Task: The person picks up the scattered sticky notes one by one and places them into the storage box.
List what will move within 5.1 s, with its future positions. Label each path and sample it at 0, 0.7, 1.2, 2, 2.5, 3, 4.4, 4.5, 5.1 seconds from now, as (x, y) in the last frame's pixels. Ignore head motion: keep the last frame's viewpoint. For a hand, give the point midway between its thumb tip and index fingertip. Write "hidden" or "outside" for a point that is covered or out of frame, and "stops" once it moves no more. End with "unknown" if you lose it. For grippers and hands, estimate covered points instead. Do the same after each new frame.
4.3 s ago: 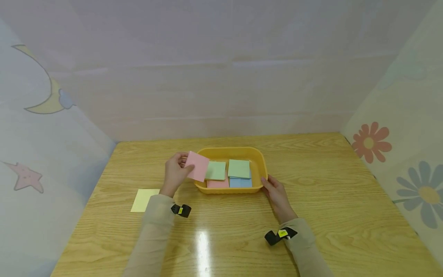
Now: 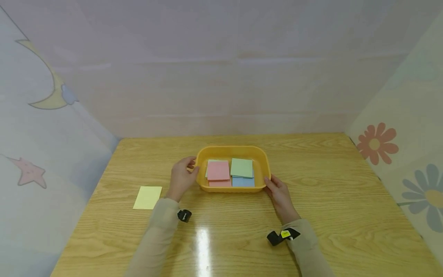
left hand: (202, 163) (189, 165) (178, 168) (166, 176) (159, 181) (149, 189) (148, 202) (148, 201) (148, 195)

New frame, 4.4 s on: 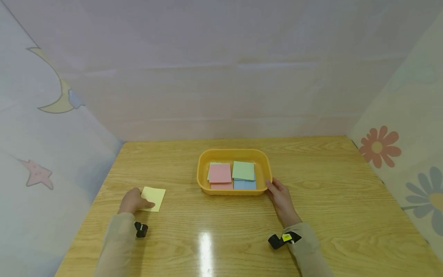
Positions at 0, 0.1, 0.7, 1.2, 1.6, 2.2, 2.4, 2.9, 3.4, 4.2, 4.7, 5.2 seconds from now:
yellow sticky note pad: (152, 199) (152, 199) (154, 197) (154, 196) (156, 196) (159, 190) (160, 189) (162, 186) (166, 183) (176, 177) (183, 175) hidden
left hand: (151, 204) (151, 203) (151, 197) (152, 195) (155, 195) (158, 191) (159, 189) (162, 186) (166, 182) (177, 176) (184, 174) unknown

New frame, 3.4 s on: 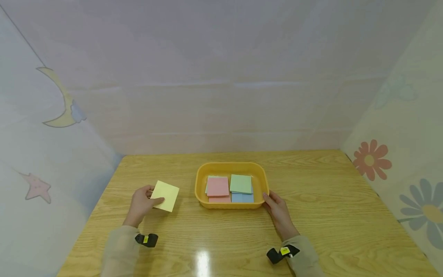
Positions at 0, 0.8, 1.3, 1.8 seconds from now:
yellow sticky note pad: (165, 196) (174, 190) (182, 188) hidden
left hand: (164, 195) (175, 190) (182, 187) unknown

